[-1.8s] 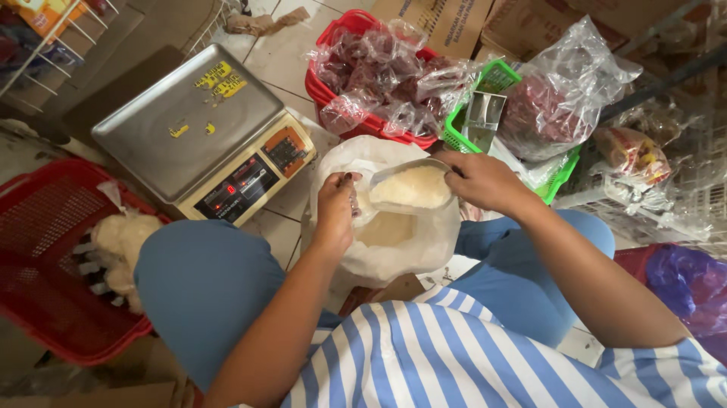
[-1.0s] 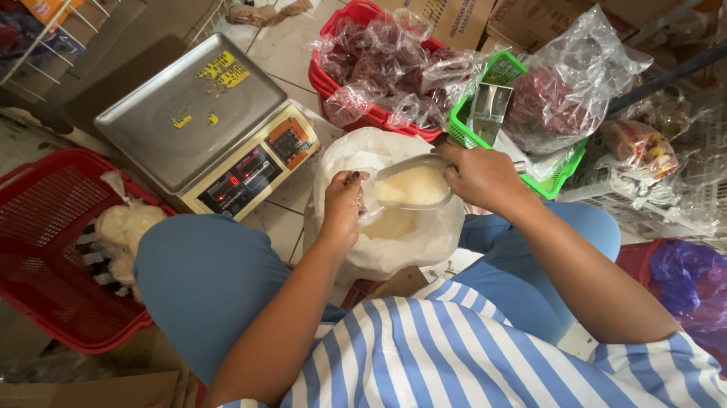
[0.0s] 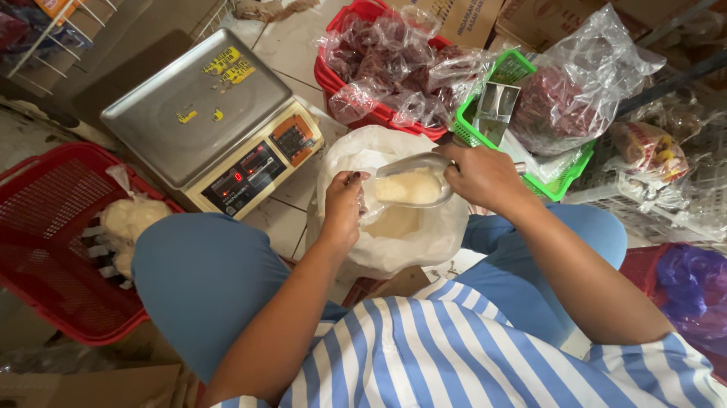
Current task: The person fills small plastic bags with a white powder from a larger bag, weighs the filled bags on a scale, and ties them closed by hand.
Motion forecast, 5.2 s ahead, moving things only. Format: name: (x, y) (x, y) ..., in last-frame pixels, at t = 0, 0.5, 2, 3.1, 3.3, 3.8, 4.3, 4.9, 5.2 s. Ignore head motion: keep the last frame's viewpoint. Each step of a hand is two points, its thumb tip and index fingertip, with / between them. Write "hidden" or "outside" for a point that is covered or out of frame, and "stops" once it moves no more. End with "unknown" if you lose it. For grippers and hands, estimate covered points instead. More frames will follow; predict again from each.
metal scoop: (411, 184) (409, 182) (384, 235) (376, 217) stops
small clear plastic bag of white powder: (370, 205) (368, 205) (178, 89) (181, 112) (183, 112) (171, 110) (289, 169) (385, 202) (394, 193)
left hand: (359, 176)/(366, 179) (357, 176)/(363, 178) (146, 76)/(161, 77) (232, 172)/(188, 140) (239, 173)/(194, 147) (199, 134)/(201, 141) (273, 130)/(278, 145) (396, 225)/(395, 188) (399, 200)/(402, 199)
right hand: (452, 171)/(442, 156) (449, 169)/(442, 158) (396, 228)/(394, 218) (252, 167)/(251, 120) (249, 166)/(250, 116) (218, 128)/(218, 129) (313, 178)/(305, 111) (390, 201)/(380, 200) (398, 175)/(389, 173)

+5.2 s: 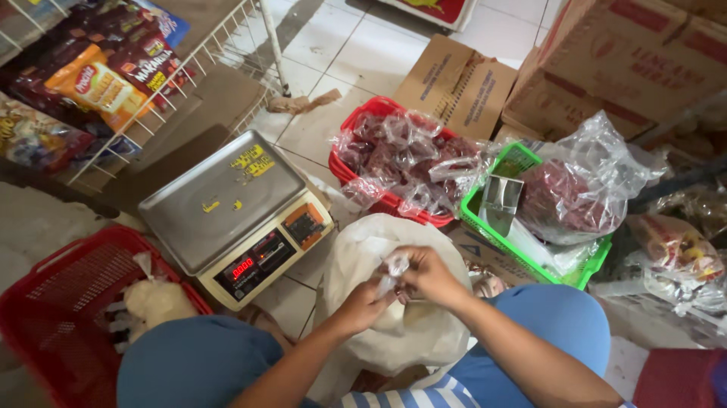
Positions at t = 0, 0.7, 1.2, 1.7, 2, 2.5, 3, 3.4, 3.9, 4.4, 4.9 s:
small clear plastic bag of white powder: (392, 289) (374, 307) (374, 289) (356, 266) (351, 267) (411, 330) (376, 283) (363, 271) (364, 269) (373, 275) (369, 283)
left hand: (398, 295)/(401, 294) (377, 315)/(370, 332) (368, 299)/(369, 294) (337, 258)/(333, 246) (334, 253)/(337, 247) (381, 300)/(393, 297) (365, 268)/(368, 262) (353, 254)/(358, 246) (356, 252)/(355, 249) (368, 272)/(363, 264) (370, 256)/(366, 262)
right hand: (394, 273)/(386, 271) (391, 295)/(376, 286) (402, 270)/(402, 285) (387, 267)/(387, 280) (374, 277)/(375, 290) (387, 290)/(383, 291) (387, 263)/(380, 254) (367, 273)/(368, 264) (366, 266)/(366, 257) (383, 266)/(377, 257) (382, 271)/(382, 267)

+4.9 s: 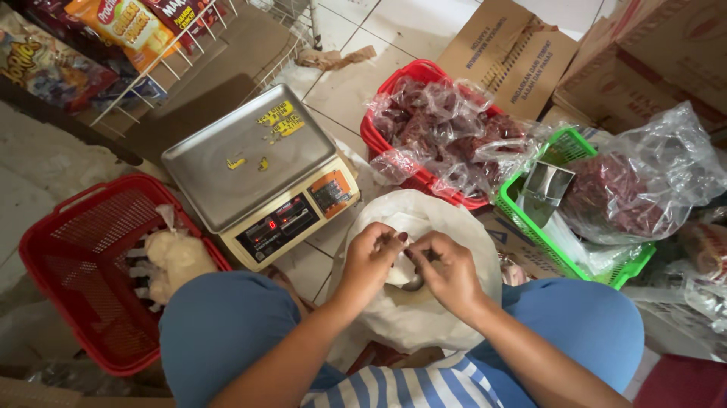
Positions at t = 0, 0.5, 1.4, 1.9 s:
left hand: (403, 238)/(398, 244) (404, 245)/(400, 246) (405, 258)/(402, 244) (402, 255)/(401, 240)

